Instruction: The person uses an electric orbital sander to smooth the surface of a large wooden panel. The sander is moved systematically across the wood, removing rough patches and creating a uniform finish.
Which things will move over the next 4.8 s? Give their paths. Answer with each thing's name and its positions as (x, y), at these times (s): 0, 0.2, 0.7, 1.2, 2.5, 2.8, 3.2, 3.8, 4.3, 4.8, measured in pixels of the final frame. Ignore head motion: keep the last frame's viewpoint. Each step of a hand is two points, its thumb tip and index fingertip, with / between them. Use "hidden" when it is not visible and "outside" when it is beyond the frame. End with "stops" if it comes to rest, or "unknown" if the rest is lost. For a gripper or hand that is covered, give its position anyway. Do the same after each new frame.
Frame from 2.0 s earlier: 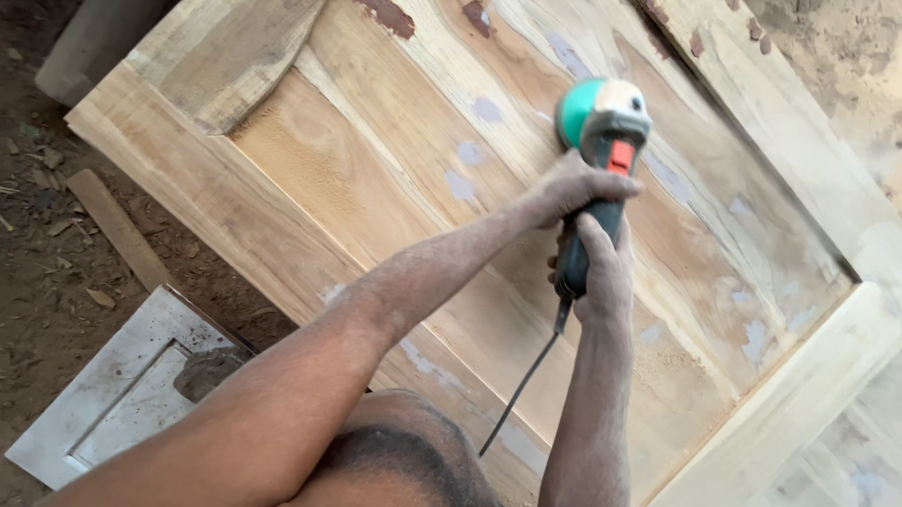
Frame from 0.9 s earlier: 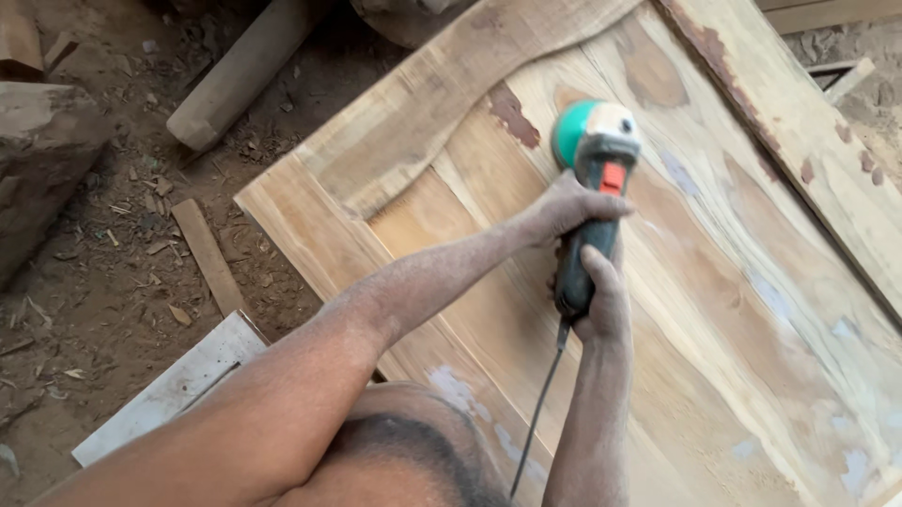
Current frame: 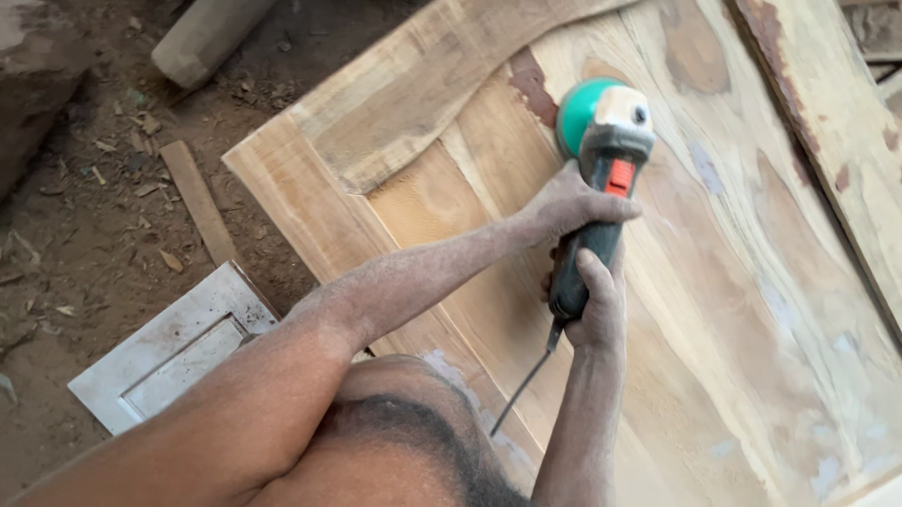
electric sander with green disc: (603, 190) (582, 221) (535, 171) (550, 146) (536, 194) (590, 272) (555, 235) (522, 161) (549, 142) (492, 246)
left hand: (632, 211)/(622, 189) (611, 241)/(601, 210) (565, 188)/(553, 156) (586, 165)/(577, 153) (569, 212)/(562, 191) (613, 303)/(597, 263) (582, 262)/(575, 231) (556, 177)/(552, 162) (584, 160)/(575, 160) (519, 271)/(509, 232)
right hand: (582, 259)/(592, 223) (560, 284)/(574, 244) (515, 238)/(535, 195) (525, 214)/(539, 184) (529, 268)/(539, 230) (556, 336)/(562, 304) (522, 297)/(540, 263) (497, 222)/(517, 192) (517, 201)/(534, 179) (468, 329)/(487, 283)

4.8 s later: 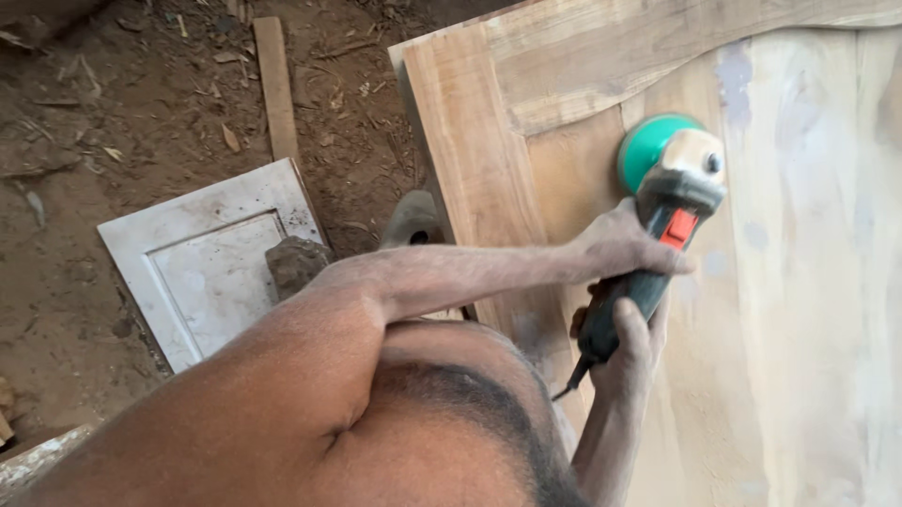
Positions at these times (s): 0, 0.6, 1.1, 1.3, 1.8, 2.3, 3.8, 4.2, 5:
electric sander with green disc: (658, 232) (515, 210) (517, 222) (517, 270) (495, 362) (504, 441) (611, 101) (563, 148) (536, 212)
left hand: (685, 267)/(660, 224) (546, 236)/(532, 205) (539, 242)/(530, 225) (530, 299)/(522, 274) (503, 408)/(513, 354) (511, 491)/(525, 431) (648, 121)/(638, 109) (603, 165)/(587, 146) (577, 227)/(554, 192)
right hand: (623, 306)/(635, 267) (511, 293)/(532, 226) (508, 300)/(543, 235) (498, 349)/(537, 285) (445, 428)/(498, 386) (458, 495)/(494, 450) (597, 171)/(604, 136) (562, 227)/(577, 173) (544, 284)/(558, 227)

